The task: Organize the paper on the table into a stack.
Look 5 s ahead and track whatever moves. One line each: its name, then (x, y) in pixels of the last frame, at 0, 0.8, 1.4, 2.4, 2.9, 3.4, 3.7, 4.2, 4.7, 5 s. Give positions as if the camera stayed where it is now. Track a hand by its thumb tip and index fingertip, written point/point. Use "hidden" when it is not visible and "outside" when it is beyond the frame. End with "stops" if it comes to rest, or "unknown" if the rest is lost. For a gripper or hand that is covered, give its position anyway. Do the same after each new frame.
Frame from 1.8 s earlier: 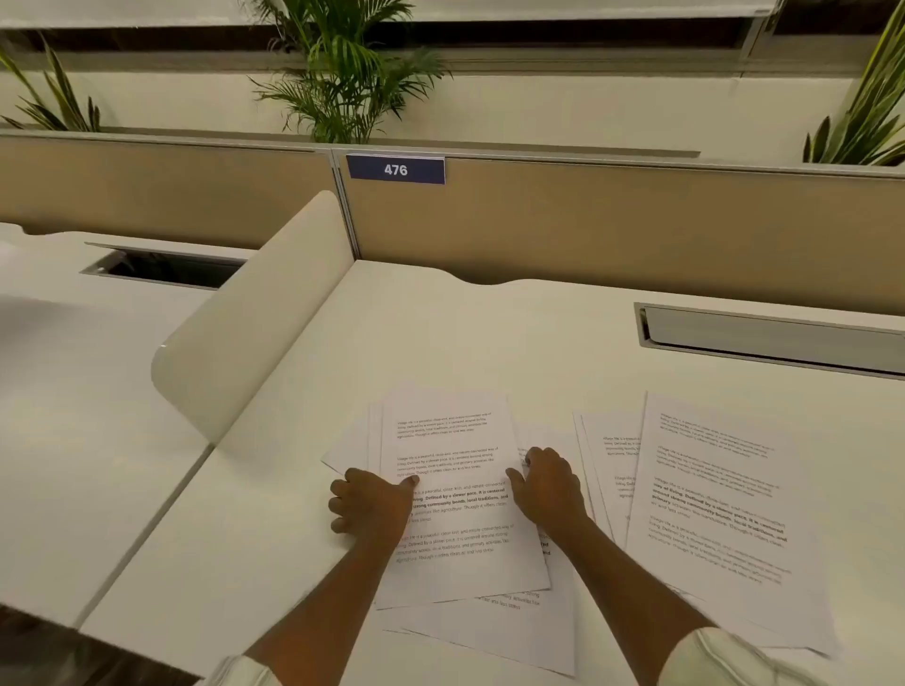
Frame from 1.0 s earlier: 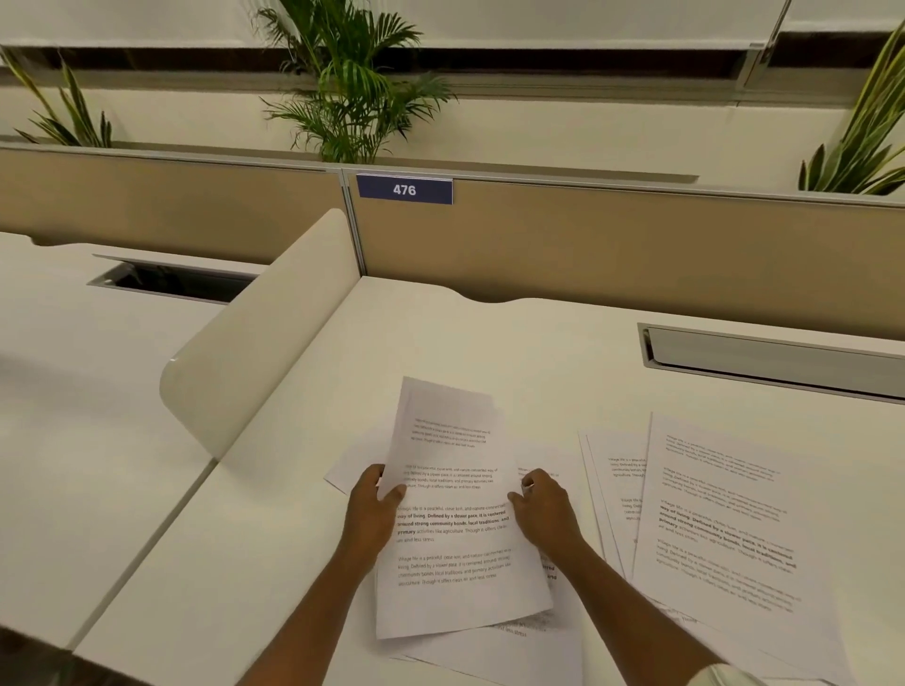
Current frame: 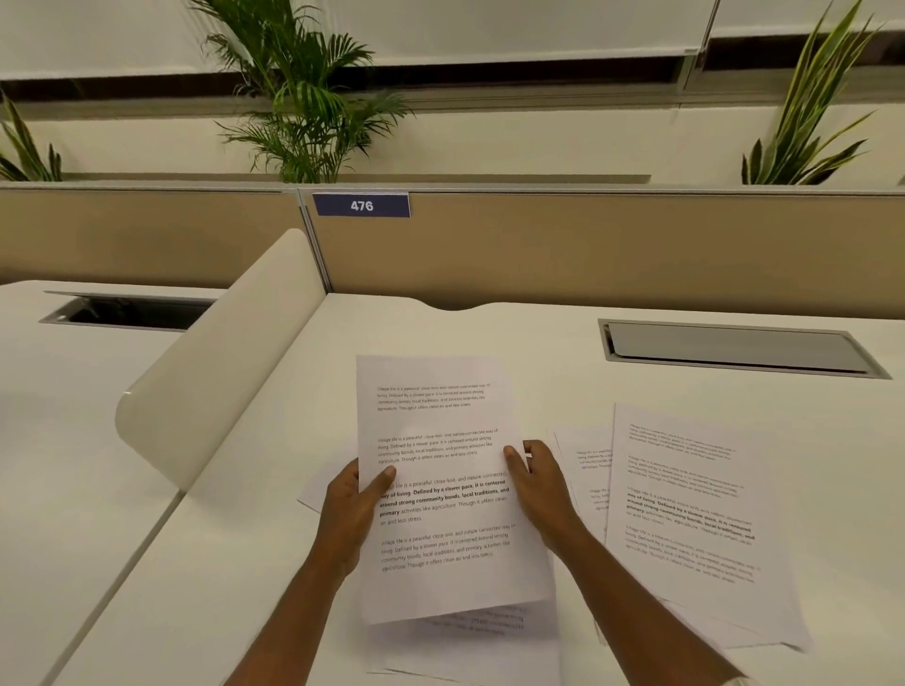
printed paper stack: (445, 484) (471, 498) (479, 505) (493, 491) (439, 489) (458, 494) (433, 501) (237, 502) (316, 505) (361, 490)
printed paper sheets: (693, 515) (693, 515) (690, 512) (656, 444) (521, 501) hidden hidden hidden hidden hidden
left hand: (391, 472)/(392, 458) (421, 482)/(425, 470) (433, 486)/(434, 474) (447, 471)/(448, 458) (441, 469)/(448, 467) (415, 486)/(405, 458) (377, 498)/(370, 464) (196, 521)/(182, 491) (265, 511)/(257, 479) (310, 496)/(305, 467)
right hand: (508, 447)/(509, 456) (674, 493)/(707, 499) (749, 537)/(797, 551) (742, 466)/(733, 466) (601, 484)/(596, 488) (530, 485)/(529, 467) (499, 487)/(496, 471) (468, 506)/(480, 487) (419, 464)/(422, 483) (473, 471)/(484, 489)

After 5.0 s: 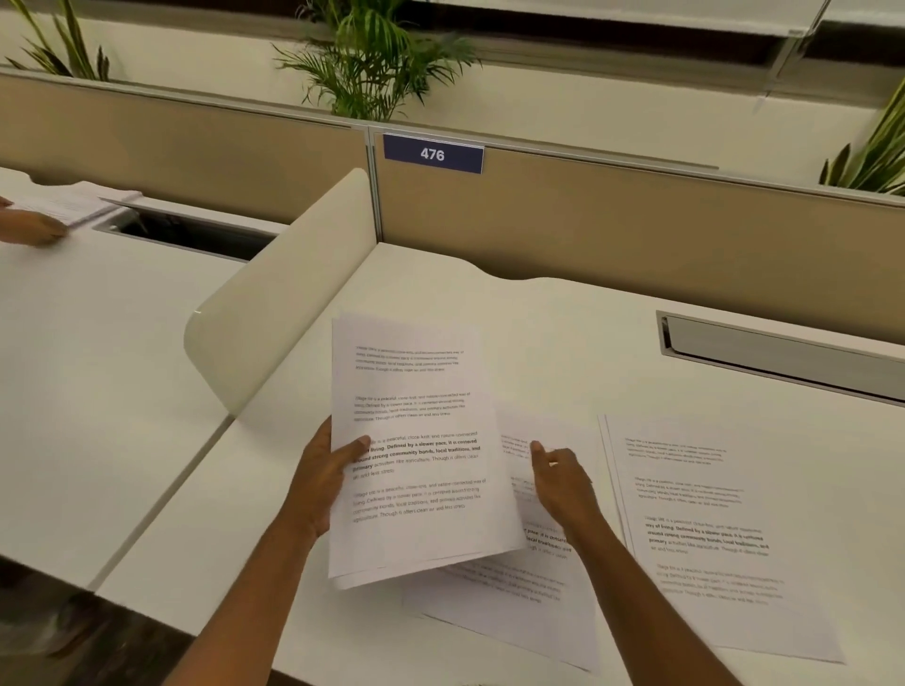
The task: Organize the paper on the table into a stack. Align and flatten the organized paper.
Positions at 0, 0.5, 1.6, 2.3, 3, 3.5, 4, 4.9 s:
printed paper stack: (419, 444) (379, 431) (392, 445) (576, 500) (648, 545) (725, 533) (722, 533) (577, 521)
printed paper sheets: (523, 552) (517, 531) (588, 461) hidden hidden hidden hidden hidden
white paper sheet, blank on the back: (441, 443) (441, 443) (441, 443) (441, 443) (441, 443) (486, 462) (492, 462) (691, 525)
left hand: (369, 442)/(365, 413) (333, 432)/(327, 405) (352, 442)/(350, 411) (514, 469)/(518, 446) (549, 472)/(571, 488) (480, 466)/(405, 507) (455, 477)/(432, 475) (657, 486)/(624, 408)
right hand: (530, 443)/(534, 462) (546, 500)/(602, 495) (649, 425)/(655, 412) (633, 474)/(648, 463) (703, 527)/(710, 491) (787, 526)/(798, 498) (784, 525)/(797, 502) (634, 496)/(647, 468)

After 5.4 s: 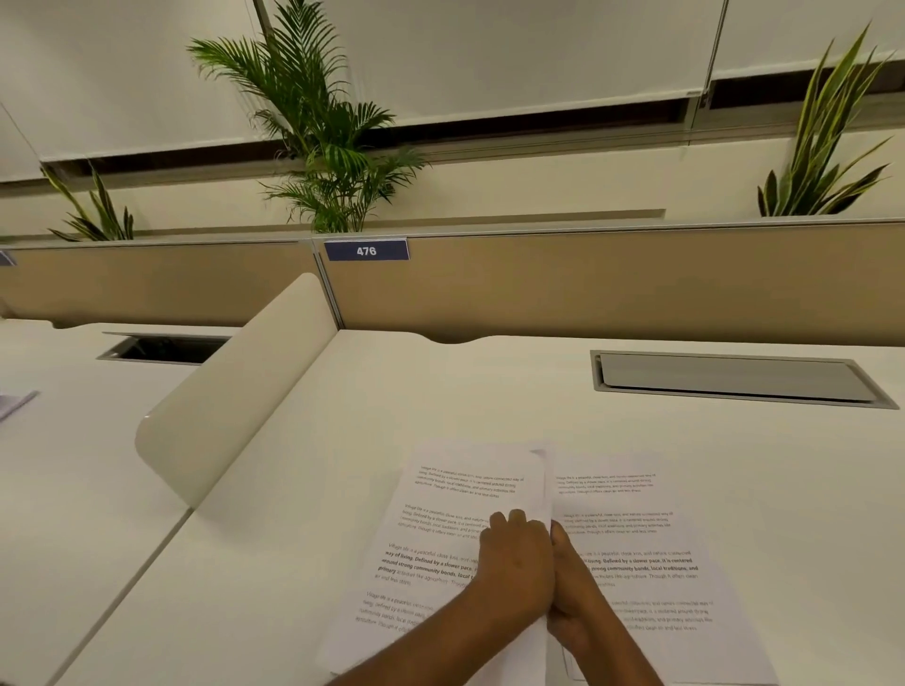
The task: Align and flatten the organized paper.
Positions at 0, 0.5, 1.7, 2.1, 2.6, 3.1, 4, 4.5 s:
printed paper stack: (452, 559) (456, 553) (399, 526) (397, 525) (398, 519) (424, 509) (455, 472) (504, 472)
printed paper sheets: (643, 566) (643, 566) (643, 566) (628, 564) (629, 555) (560, 463) hidden hidden
left hand: (534, 560)/(526, 528) (553, 501)/(520, 525) (358, 527)/(367, 507) (356, 521)/(366, 501) (359, 513)/(367, 494) (389, 499)/(395, 483) (425, 484)/(420, 461) (404, 469)/(400, 448)
right hand: (529, 537)/(513, 535) (524, 525)/(510, 520) (647, 541)/(692, 540) (658, 580)/(747, 590) (683, 564)/(705, 572) (610, 495)/(610, 487) (587, 507)/(555, 523) (568, 524)/(575, 503)

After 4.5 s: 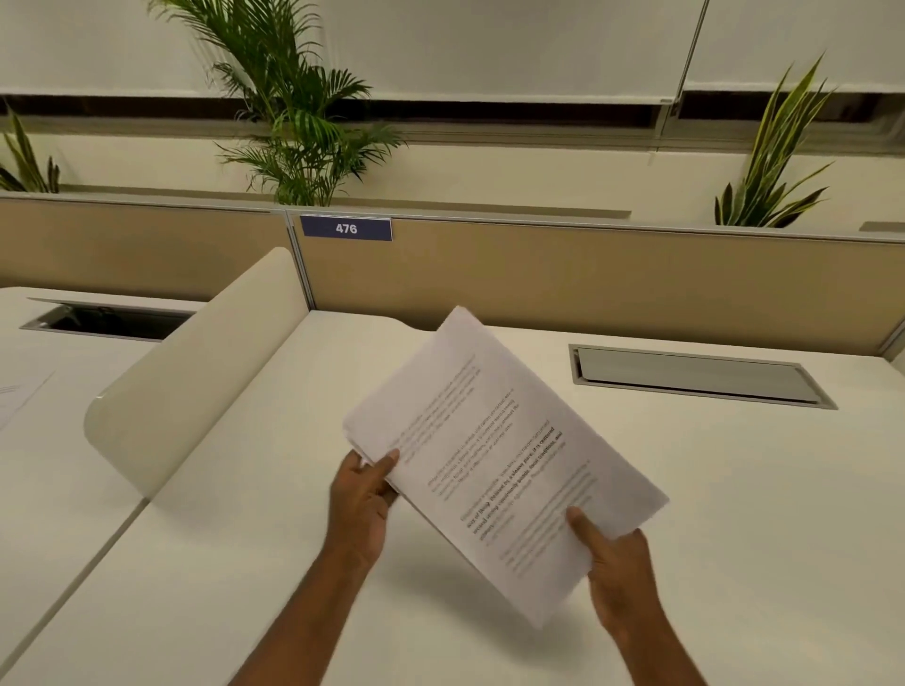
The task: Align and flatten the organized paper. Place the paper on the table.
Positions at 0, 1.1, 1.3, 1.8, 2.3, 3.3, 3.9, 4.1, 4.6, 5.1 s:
printed paper stack: (502, 464) (506, 499) (510, 494) (510, 503) (506, 507) (499, 501) (509, 454) (533, 429) (514, 445) (506, 467)
left hand: (398, 459)/(393, 438) (430, 507)/(424, 483) (424, 485)/(421, 473) (435, 508)/(429, 485) (439, 515)/(430, 491) (433, 490)/(431, 475) (442, 376)/(399, 323) (439, 411)/(397, 389) (452, 448)/(453, 439) (449, 479)/(451, 469)
right hand: (567, 516)/(572, 495) (578, 511)/(589, 496) (592, 506)/(602, 487) (577, 531)/(587, 502) (571, 535)/(581, 506) (599, 509)/(635, 465) (579, 459)/(568, 452) (584, 458)/(582, 443) (563, 474)/(561, 460) (551, 503)/(553, 485)

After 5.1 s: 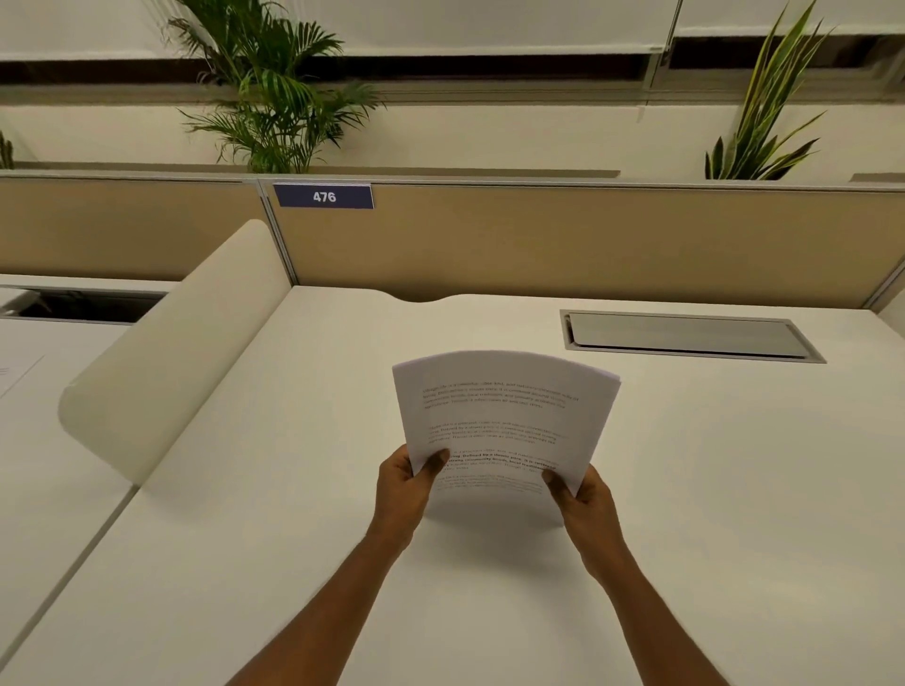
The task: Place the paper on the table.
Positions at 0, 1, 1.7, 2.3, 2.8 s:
printed paper stack: (501, 436) (509, 410) (508, 355) (512, 313) (510, 337)
left hand: (444, 451)/(445, 440) (426, 443)/(439, 436) (441, 403)/(446, 388) (457, 341)/(460, 332) (459, 351)/(456, 341)
right hand: (547, 470)/(548, 451) (549, 487)/(551, 480) (566, 431)/(560, 432) (565, 363)/(560, 355) (552, 380)/(561, 357)

